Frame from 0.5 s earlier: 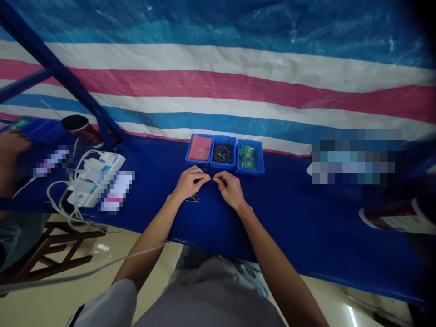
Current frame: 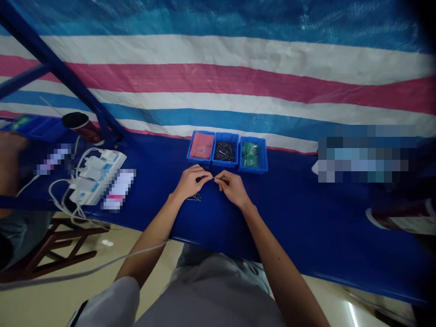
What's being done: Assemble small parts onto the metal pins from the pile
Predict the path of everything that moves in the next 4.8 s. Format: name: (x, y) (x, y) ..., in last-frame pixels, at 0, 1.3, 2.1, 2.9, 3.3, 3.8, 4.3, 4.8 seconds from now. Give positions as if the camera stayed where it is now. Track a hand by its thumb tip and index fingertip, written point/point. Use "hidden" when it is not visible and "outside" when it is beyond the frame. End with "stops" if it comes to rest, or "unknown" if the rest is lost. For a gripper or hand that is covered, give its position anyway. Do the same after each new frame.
thin metal pin: (215, 178) (214, 180) (215, 178) (223, 153) hidden hidden hidden hidden
left hand: (212, 178)/(213, 178) (212, 179)/(214, 180) (211, 178)/(213, 178) (205, 171)/(206, 175) (202, 168)/(202, 171) (198, 164)/(195, 175) (200, 166)/(201, 172) (210, 177)/(212, 176)
right hand: (216, 180)/(216, 182) (216, 180)/(213, 182) (218, 179)/(217, 183) (227, 154)/(224, 154) (216, 172)/(211, 172) (208, 179)/(206, 179) (210, 178)/(209, 180) (216, 176)/(212, 178)

